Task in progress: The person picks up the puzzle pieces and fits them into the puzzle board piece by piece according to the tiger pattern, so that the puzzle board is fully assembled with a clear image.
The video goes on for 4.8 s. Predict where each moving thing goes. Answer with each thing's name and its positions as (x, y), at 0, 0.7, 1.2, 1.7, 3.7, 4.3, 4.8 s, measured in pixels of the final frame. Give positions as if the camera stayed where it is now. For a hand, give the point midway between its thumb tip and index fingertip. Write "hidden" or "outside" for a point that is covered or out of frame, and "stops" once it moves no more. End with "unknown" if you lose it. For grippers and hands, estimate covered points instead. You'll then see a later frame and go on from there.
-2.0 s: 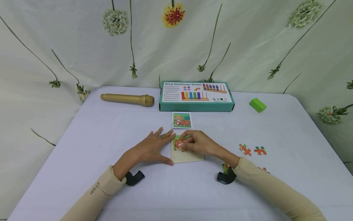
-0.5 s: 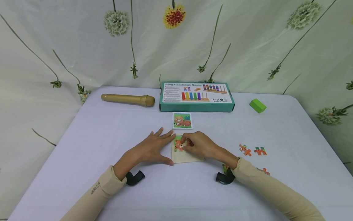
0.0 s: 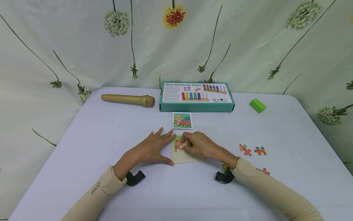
right hand: (176, 145) (175, 146) (176, 146) (182, 143) (239, 147) (238, 150) (238, 150)

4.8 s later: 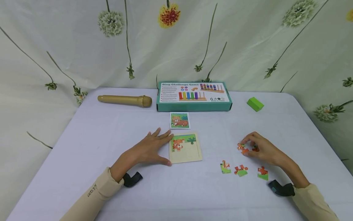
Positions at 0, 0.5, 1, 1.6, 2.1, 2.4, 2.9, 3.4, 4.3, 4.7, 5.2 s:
orange tiger cheek and chest puzzle piece: (243, 149) (242, 148) (243, 146) (242, 147) (240, 146) (234, 144) (220, 142) (208, 139) (194, 140) (190, 144) (187, 145)
right hand: (236, 149) (235, 149) (235, 146) (235, 145) (233, 142) (227, 140) (213, 138) (203, 136) (189, 138) (186, 140) (182, 143)

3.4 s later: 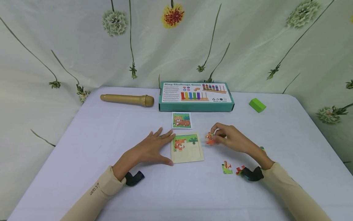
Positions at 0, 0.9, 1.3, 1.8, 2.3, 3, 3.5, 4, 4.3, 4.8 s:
orange tiger cheek and chest puzzle piece: (211, 139) (196, 140) (192, 144) (189, 145) (187, 146) stops
right hand: (205, 136) (191, 138) (188, 140) (184, 143) (182, 143) stops

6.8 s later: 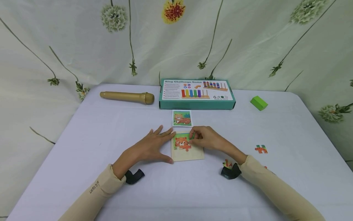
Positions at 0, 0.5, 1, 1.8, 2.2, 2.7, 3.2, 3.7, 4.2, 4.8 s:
right hand: (183, 140) (201, 138) (232, 137) (250, 142) (253, 146) (252, 149) (253, 148) (253, 144) (252, 143) (252, 141)

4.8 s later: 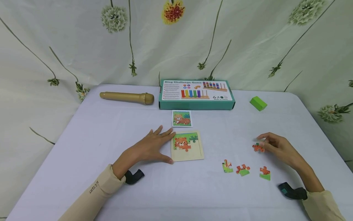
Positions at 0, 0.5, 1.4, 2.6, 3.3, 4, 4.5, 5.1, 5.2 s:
orange and teal tiger back puzzle piece: (259, 147) (257, 143) (247, 139) (205, 142) (196, 143) stops
right hand: (251, 141) (253, 140) (242, 137) (201, 138) (193, 139) (190, 140) stops

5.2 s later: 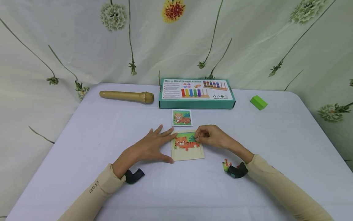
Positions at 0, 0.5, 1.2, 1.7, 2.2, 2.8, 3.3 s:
right hand: (189, 140) (190, 140) (189, 141) (188, 141) (188, 141) (200, 144) (215, 156)

